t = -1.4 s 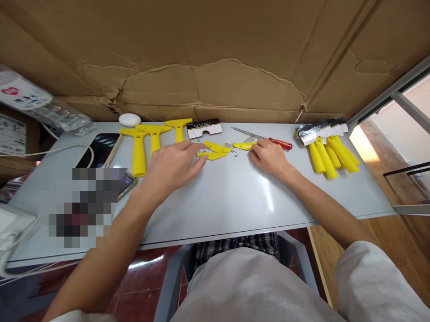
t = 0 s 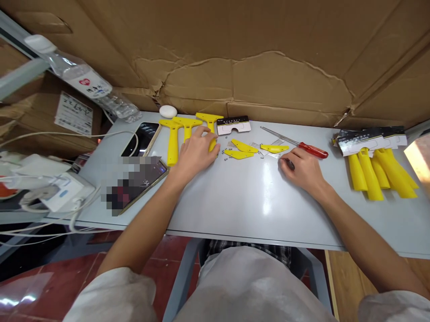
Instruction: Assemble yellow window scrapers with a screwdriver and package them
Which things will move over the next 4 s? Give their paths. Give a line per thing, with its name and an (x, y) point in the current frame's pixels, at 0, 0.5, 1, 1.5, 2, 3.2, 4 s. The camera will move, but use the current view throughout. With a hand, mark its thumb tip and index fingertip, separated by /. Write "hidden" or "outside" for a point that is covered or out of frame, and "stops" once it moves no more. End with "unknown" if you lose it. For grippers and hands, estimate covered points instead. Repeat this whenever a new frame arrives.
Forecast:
yellow scraper handle: (211, 131) (217, 129) (265, 184) (264, 196) (261, 197) stops
left hand: (217, 144)/(218, 138) (216, 147)/(222, 132) (262, 204)/(269, 202) (265, 225)/(268, 217) (231, 157)/(235, 154) (221, 152)/(226, 146) (218, 154)/(221, 150)
right hand: (284, 160)/(281, 161) (287, 158)/(283, 157) (278, 168)/(272, 167) (275, 175)/(266, 173) (271, 174)/(266, 173) stops

